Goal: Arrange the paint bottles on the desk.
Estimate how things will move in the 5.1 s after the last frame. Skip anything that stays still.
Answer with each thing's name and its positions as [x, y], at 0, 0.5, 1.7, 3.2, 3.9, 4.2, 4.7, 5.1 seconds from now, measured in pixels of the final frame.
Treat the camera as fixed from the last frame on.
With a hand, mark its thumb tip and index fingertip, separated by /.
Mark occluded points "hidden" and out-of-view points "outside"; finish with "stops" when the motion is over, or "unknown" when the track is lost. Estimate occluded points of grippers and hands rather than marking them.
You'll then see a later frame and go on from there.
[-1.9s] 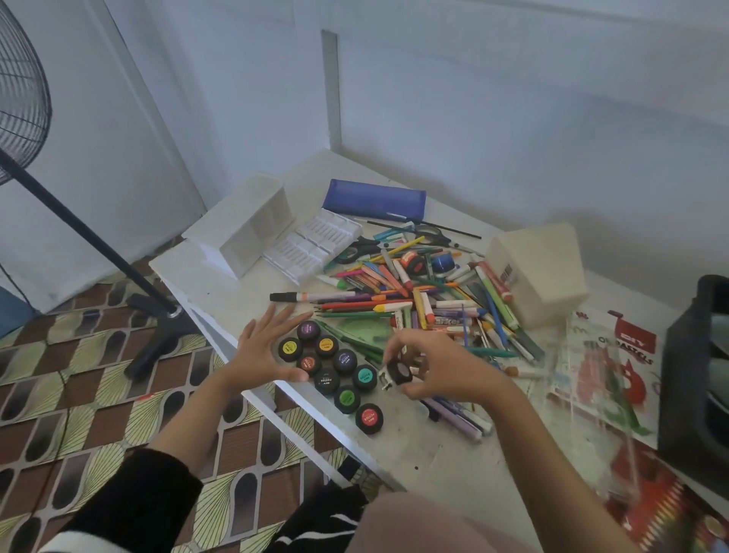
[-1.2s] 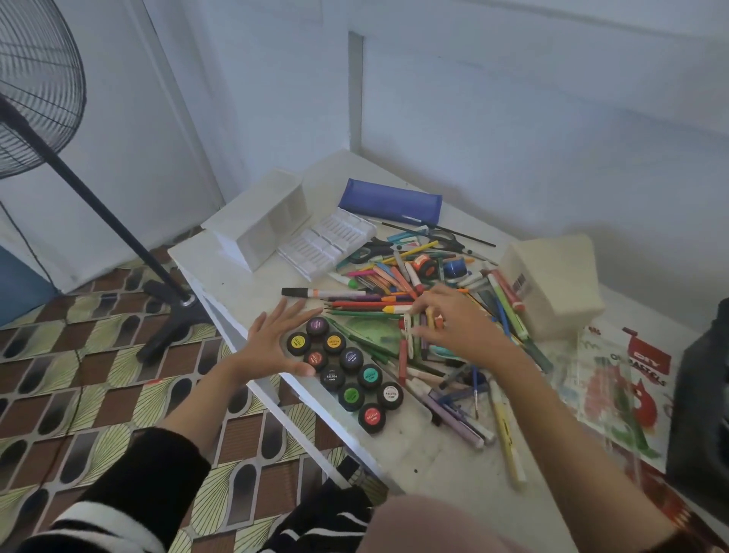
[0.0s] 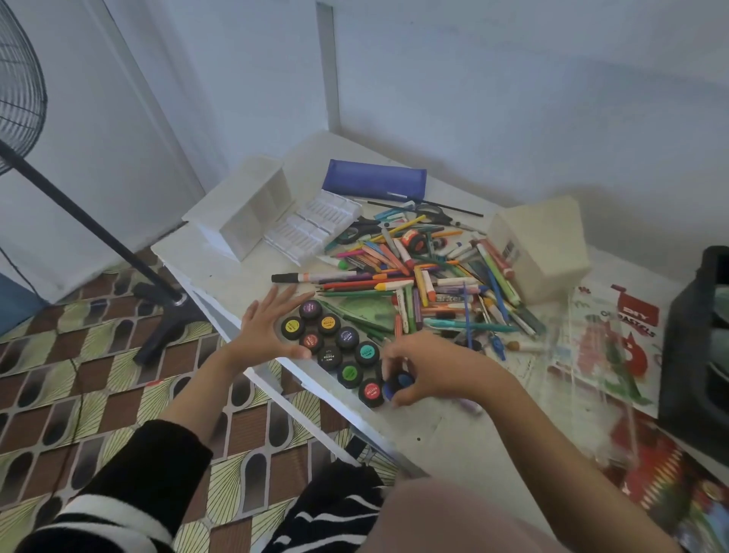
blue paint bottle: [395, 388] [394, 413] stops
orange paint bottle: [415, 242] [415, 242] [399, 273] [412, 387] stops
clear plastic paint case lid: [581, 388] [581, 388] [581, 388] [581, 388] [581, 388] [581, 388] [556, 373] [573, 351]
left hand: [314, 356]/[312, 292] [314, 356]/[313, 292] [313, 352]/[312, 292] [314, 359]/[313, 294] [353, 343]/[367, 332] [472, 397]/[497, 392] [579, 379]/[579, 346] [594, 358]/[605, 331]
right hand: [389, 403]/[386, 380] [394, 400]/[393, 394] [402, 283]/[391, 260] [414, 368]/[410, 364] [560, 506]/[557, 511] [617, 524]/[637, 512] [558, 400]/[625, 370] [574, 398]/[633, 358]

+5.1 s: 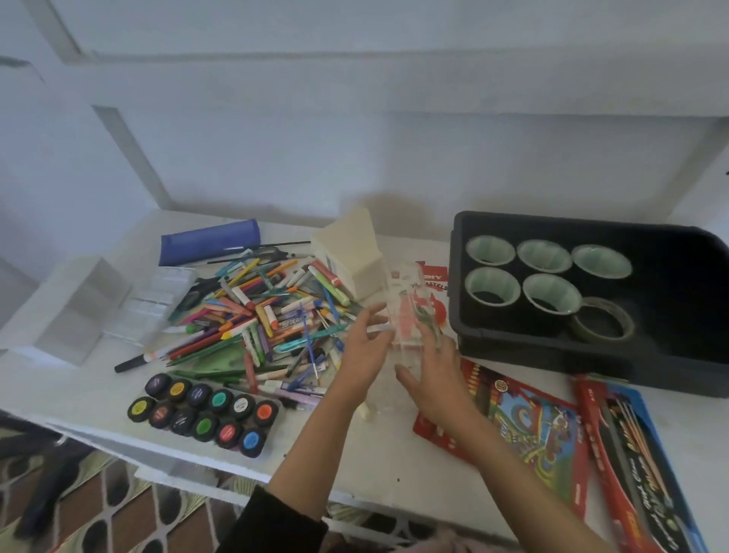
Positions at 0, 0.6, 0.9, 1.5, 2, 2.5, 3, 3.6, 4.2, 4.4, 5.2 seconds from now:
clear case of paint bottles: [203, 414] [203, 414] [203, 414] [203, 414] [203, 414] [203, 414] [209, 415] [206, 415] [202, 410] [199, 419] [616, 500]
clear plastic paint case lid: [407, 325] [262, 362] [214, 403] [220, 401] [223, 401] [220, 401] [226, 405] [221, 406] [214, 402] [210, 411] [620, 490]
left hand: [389, 326]/[389, 303] [212, 324]/[210, 303] [143, 383]/[148, 367] [147, 398]/[151, 381] [148, 395]/[153, 378] [151, 398]/[158, 386] [144, 395]/[153, 380] [138, 396]/[144, 379] [137, 405]/[141, 381] [131, 411]/[135, 391] [472, 462]/[486, 445]
right hand: [394, 363]/[421, 315] [277, 435]/[280, 354] [223, 464]/[215, 389] [236, 450]/[231, 383] [235, 447]/[228, 381] [235, 450]/[228, 384] [261, 422]/[296, 395] [254, 432]/[274, 426] [198, 450]/[229, 378] [191, 467]/[228, 398] outside/[701, 550]

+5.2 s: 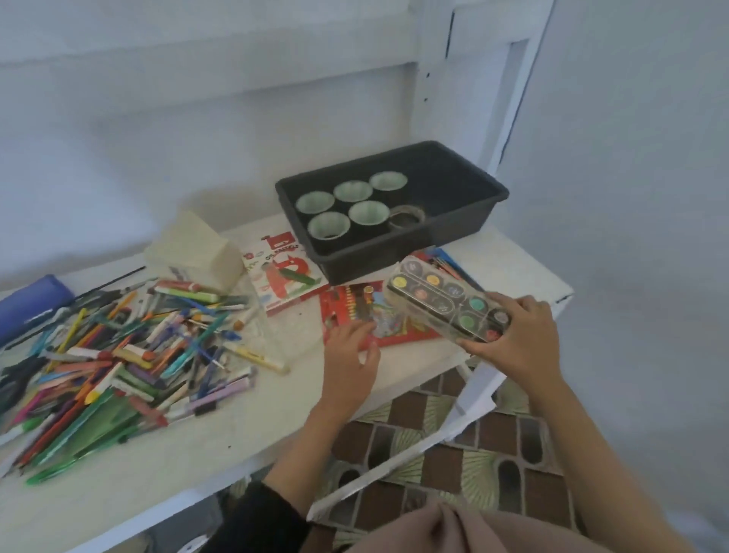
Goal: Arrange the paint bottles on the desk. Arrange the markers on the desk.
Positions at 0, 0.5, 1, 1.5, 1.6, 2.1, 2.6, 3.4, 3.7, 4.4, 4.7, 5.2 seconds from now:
clear case of paint bottles: [448, 303] [511, 269] [507, 261] [489, 258] [489, 258] [489, 258] [489, 258] [489, 258] hidden hidden hidden hidden
clear plastic paint case lid: [448, 299] [509, 267] [506, 258] [490, 255] [490, 255] [490, 255] [490, 255] [490, 255] hidden hidden hidden hidden
clear ridged pastel tray: [271, 331] [271, 331] [271, 331] [271, 331] [271, 331] [271, 331] [275, 315] [134, 365] [176, 371] [160, 439] [140, 475] [93, 499]
left hand: [369, 342]/[372, 327] [406, 321]/[403, 304] [408, 321]/[403, 303] [382, 320]/[384, 316] [364, 322]/[367, 321] [179, 432]/[178, 402] [142, 451]/[115, 421] [178, 408]/[165, 376] [151, 430]/[151, 392] [156, 475]/[131, 409] [122, 528]/[85, 453] outside/[26, 485]
right hand: [454, 341]/[487, 298] [510, 291]/[547, 270] [499, 279]/[535, 259] [466, 294]/[467, 280] [439, 298]/[438, 285] [299, 317]/[302, 297] [311, 292]/[306, 280] [217, 378]/[188, 356] [197, 367]/[217, 319] [218, 384]/[223, 379] [203, 414]/[206, 395] [99, 401]/[90, 382]

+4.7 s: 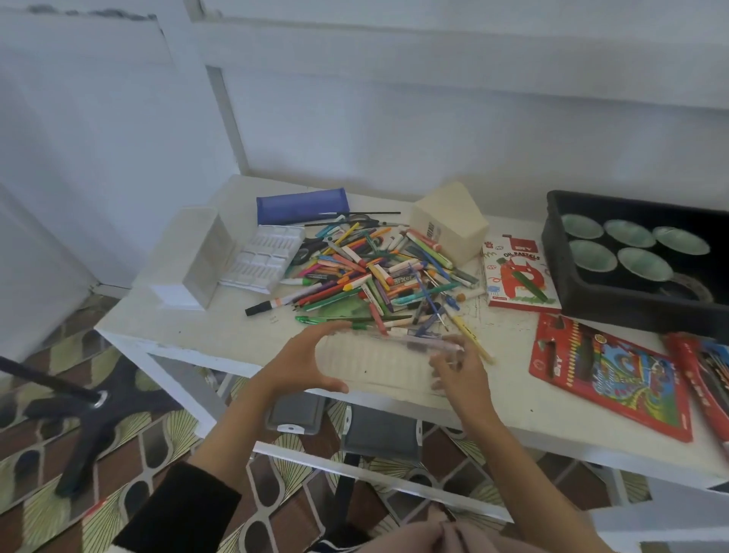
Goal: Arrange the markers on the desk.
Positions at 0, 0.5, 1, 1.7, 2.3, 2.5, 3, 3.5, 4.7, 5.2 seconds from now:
clear ridged pastel tray: [382, 363] [344, 356] [335, 358] [342, 366] [342, 366] [343, 366] [344, 358] [351, 358] [345, 363] [347, 365]
yellow oil pastel: [357, 282] [357, 282] [332, 304] [292, 341] [292, 351] stops
light orange oil pastel: [470, 294] [470, 294] [470, 294] [470, 294] [470, 294] [470, 294] [470, 294] [468, 291] [309, 345] [304, 356]
left hand: [352, 389]/[352, 323] [304, 378]/[305, 318] [295, 372]/[300, 322] [291, 373]/[298, 326] [290, 377]/[298, 326] [291, 376]/[299, 327] [299, 374]/[301, 324] [302, 369]/[306, 325] [301, 377]/[302, 323] [301, 377]/[303, 323]
right hand: [434, 351]/[439, 338] [363, 293]/[361, 276] [343, 284]/[342, 277] [293, 361]/[285, 352] [294, 366]/[293, 365] [294, 368]/[295, 367] [364, 332]/[354, 328] [478, 300]/[470, 287] [313, 350]/[312, 347] [320, 367]/[304, 362]

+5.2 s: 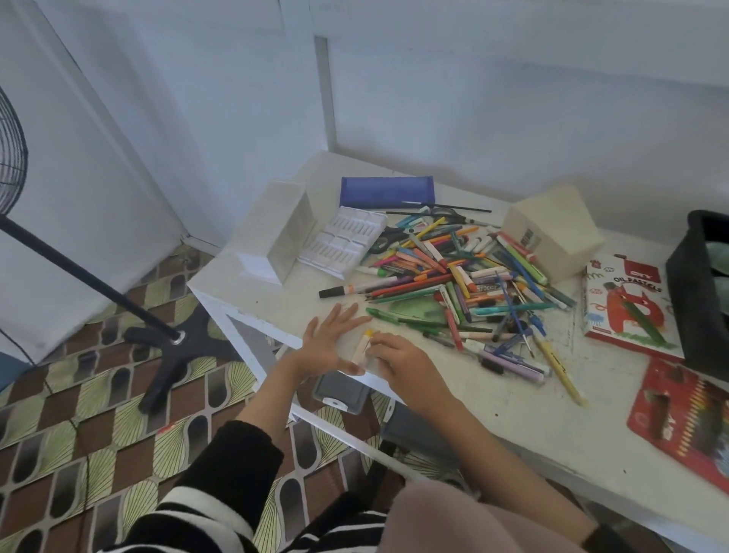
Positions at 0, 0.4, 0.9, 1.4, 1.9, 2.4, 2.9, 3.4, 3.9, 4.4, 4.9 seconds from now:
orange oil pastel: hidden hidden hidden hidden hidden [534, 285] [455, 303] [386, 352] stops
green oil pastel: [371, 271] [371, 271] [371, 271] [371, 271] [371, 271] [371, 271] [371, 271] [371, 271] [371, 271] [370, 271] [382, 261]
right hand: [384, 365]/[369, 357] [379, 364]/[364, 355] [383, 368]/[369, 359] [392, 368]/[372, 358] [535, 288]/[528, 285] [537, 291]/[540, 291] [464, 304]/[469, 288] [385, 369]/[382, 366] [400, 343]/[390, 339] [376, 263]/[378, 261] [387, 260]/[390, 253]

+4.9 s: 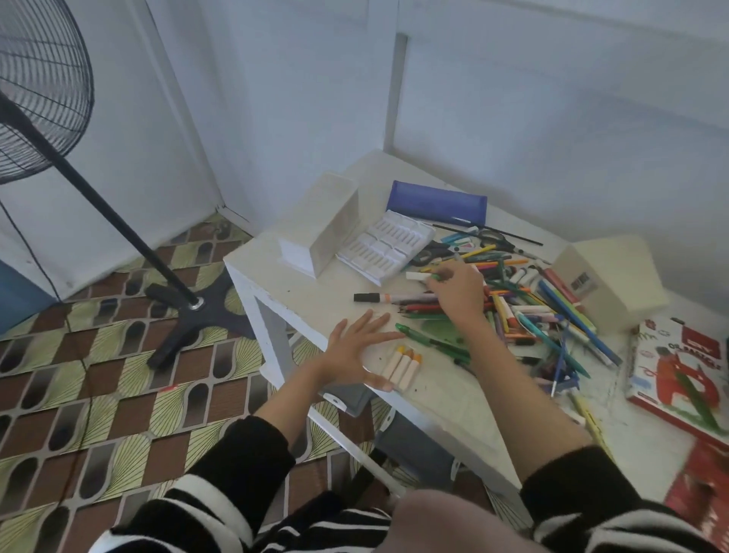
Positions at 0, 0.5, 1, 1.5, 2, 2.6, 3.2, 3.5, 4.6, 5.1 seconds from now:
green oil pastel: [424, 276] [465, 326] [437, 366] [427, 365] [418, 379] stops
white-wrapped oil pastel: hidden hidden hidden hidden hidden hidden [516, 297] [515, 291] [427, 383] [427, 384]
right hand: [430, 276]/[433, 269] [473, 317]/[468, 308] [436, 358]/[446, 361] [431, 359]/[431, 351] [413, 389]/[412, 386] [509, 317]/[500, 313] [495, 298]/[501, 305] [504, 287]/[507, 289] [429, 391]/[428, 390] [428, 399]/[430, 402]

